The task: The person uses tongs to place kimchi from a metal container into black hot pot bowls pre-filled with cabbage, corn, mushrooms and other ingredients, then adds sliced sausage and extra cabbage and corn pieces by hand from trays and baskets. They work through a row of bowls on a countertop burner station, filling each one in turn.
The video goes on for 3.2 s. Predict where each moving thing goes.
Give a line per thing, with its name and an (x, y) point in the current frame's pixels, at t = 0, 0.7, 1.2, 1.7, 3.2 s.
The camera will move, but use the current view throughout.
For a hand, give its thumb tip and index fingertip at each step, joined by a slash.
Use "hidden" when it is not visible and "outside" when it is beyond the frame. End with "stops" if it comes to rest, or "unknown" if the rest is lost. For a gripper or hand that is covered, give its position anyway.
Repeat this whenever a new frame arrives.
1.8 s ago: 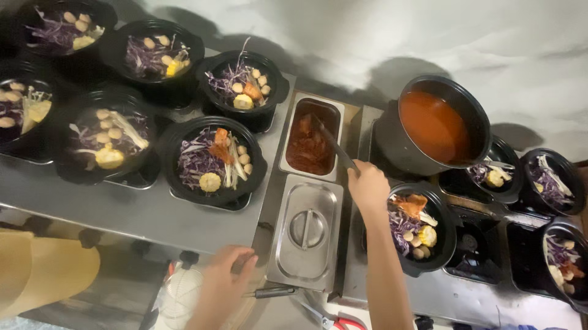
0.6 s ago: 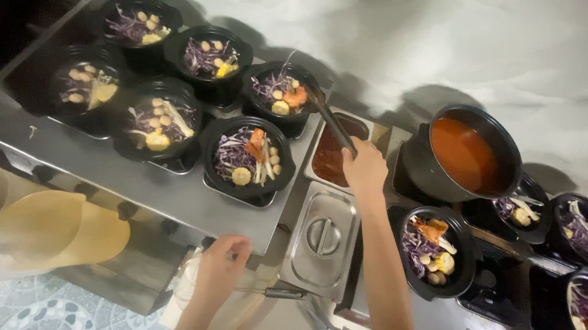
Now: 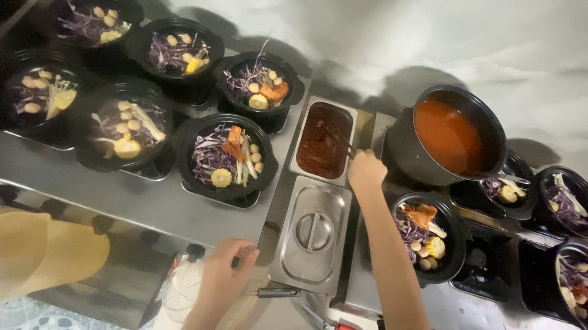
metal tongs: (341, 140) (332, 129) (345, 153) (273, 129) (350, 147)
red kimchi piece: hidden hidden (311, 127) (236, 87) (134, 96)
left hand: (253, 252)/(249, 242) (240, 243)/(237, 234) (250, 252)/(247, 241) (153, 230)/(147, 216) (229, 240)/(227, 215)
right hand: (353, 160)/(357, 156) (341, 141)/(343, 140) (359, 170)/(360, 161) (301, 164)/(300, 151) (357, 160)/(360, 160)

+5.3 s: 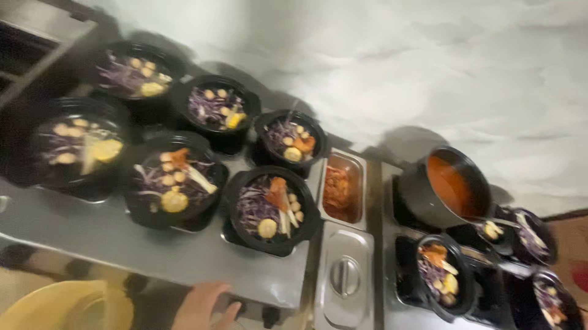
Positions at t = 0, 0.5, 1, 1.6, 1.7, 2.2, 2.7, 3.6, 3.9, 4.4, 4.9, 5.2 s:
metal tongs: hidden hidden (371, 217) (357, 218) (363, 222) (375, 225) (397, 227) (230, 180) (231, 189) (378, 216) (358, 206) (353, 202)
red kimchi piece: hidden hidden hidden hidden hidden (342, 187) (351, 188) (184, 153) (185, 157) (193, 164) stops
left hand: (235, 307)/(225, 285) (255, 315)/(246, 290) (283, 315)/(274, 287) (287, 314)/(280, 289) (288, 317)/(281, 291) (295, 319)/(289, 292) (294, 313)/(285, 285) (212, 329)/(200, 306) outside/(194, 304) (276, 323)/(261, 270) (322, 298)/(308, 250) (325, 301)/(309, 255)

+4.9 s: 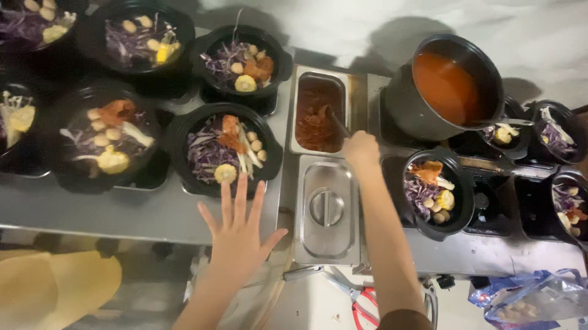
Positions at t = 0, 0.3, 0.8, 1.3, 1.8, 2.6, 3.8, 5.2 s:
metal tongs: (339, 126) (336, 122) (344, 125) (353, 134) (333, 156) (335, 142) (347, 143) (264, 77)
orange kimchi leaf: hidden hidden hidden hidden hidden (313, 109) (308, 117) (153, 28)
left hand: (284, 230)/(258, 183) (289, 233)/(264, 188) (283, 236)/(258, 194) (275, 248)/(252, 203) (271, 260)/(253, 213) (264, 263)/(246, 219) (259, 263)/(241, 221) (149, 187)/(128, 134)
right hand: (345, 140)/(354, 144) (338, 133)/(340, 144) (355, 142)/(357, 145) (361, 162)/(367, 152) (357, 178)/(353, 163) (346, 164)/(350, 156) (365, 163)/(362, 163) (282, 107)/(285, 103)

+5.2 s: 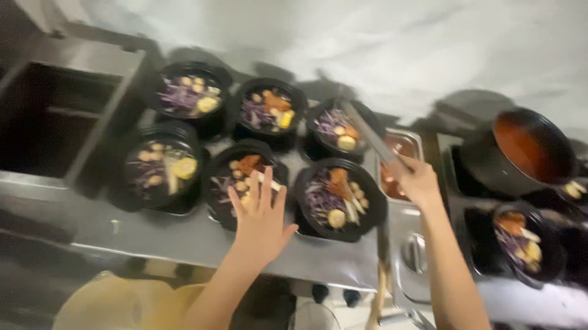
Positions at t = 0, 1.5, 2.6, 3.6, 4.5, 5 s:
metal tongs: (375, 140) (434, 199) (423, 199) (465, 185) (189, 166) (233, 168)
long kimchi strip: hidden hidden (398, 183) (413, 152) (134, 162) (140, 167)
left hand: (294, 229)/(282, 185) (384, 267)/(369, 229) (379, 278)/(360, 239) (354, 266)/(335, 227) (161, 248)/(130, 217) (193, 252)/(170, 213)
right hand: (394, 165)/(391, 160) (450, 214)/(446, 209) (435, 214)/(434, 207) (496, 218)/(488, 203) (218, 178)/(219, 181) (268, 198)/(269, 185)

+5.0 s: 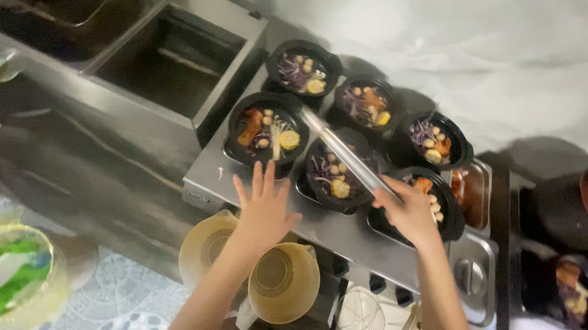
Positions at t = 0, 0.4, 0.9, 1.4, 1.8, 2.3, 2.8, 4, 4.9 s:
metal tongs: (347, 156) (473, 245) (523, 246) (477, 196) (475, 201) (510, 211) (512, 223) (466, 137) (485, 212)
left hand: (299, 219)/(285, 180) (385, 271)/(390, 226) (457, 302)/(463, 261) (468, 288)/(468, 249) (468, 285)/(466, 247) (469, 284)/(467, 246) (470, 286)/(466, 245) (389, 227)/(379, 187) (455, 280)/(453, 238)
right hand: (378, 192)/(375, 179) (478, 289)/(459, 284) (531, 281)/(528, 275) (490, 220)/(490, 219) (489, 219)/(486, 219) (519, 234)/(524, 229) (522, 249)/(530, 242) (480, 167)/(482, 159) (501, 233)/(499, 235)

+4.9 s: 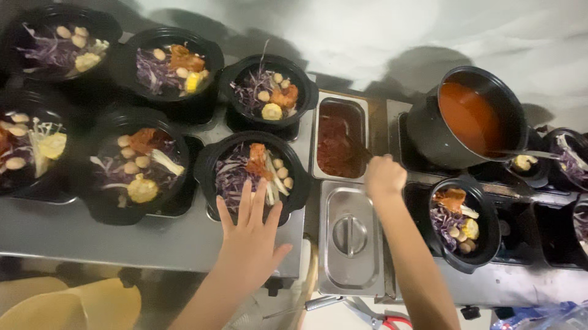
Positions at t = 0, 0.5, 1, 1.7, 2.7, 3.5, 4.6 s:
metal tongs: (359, 149) (359, 150) (375, 170) (373, 195) (342, 169) (119, 54) (351, 167)
red kimchi chunk: hidden hidden hidden (338, 149) (307, 94) (83, 40) (83, 40)
left hand: (288, 250)/(279, 201) (293, 257)/(284, 208) (296, 262)/(287, 215) (298, 271)/(290, 224) (224, 217)/(211, 172) (70, 193)/(41, 148) (284, 260)/(280, 213)
right hand: (377, 168)/(378, 170) (374, 164)/(374, 166) (386, 190)/(386, 191) (381, 214)/(376, 217) (355, 206)/(347, 209) (145, 92)/(156, 82) (378, 186)/(378, 183)

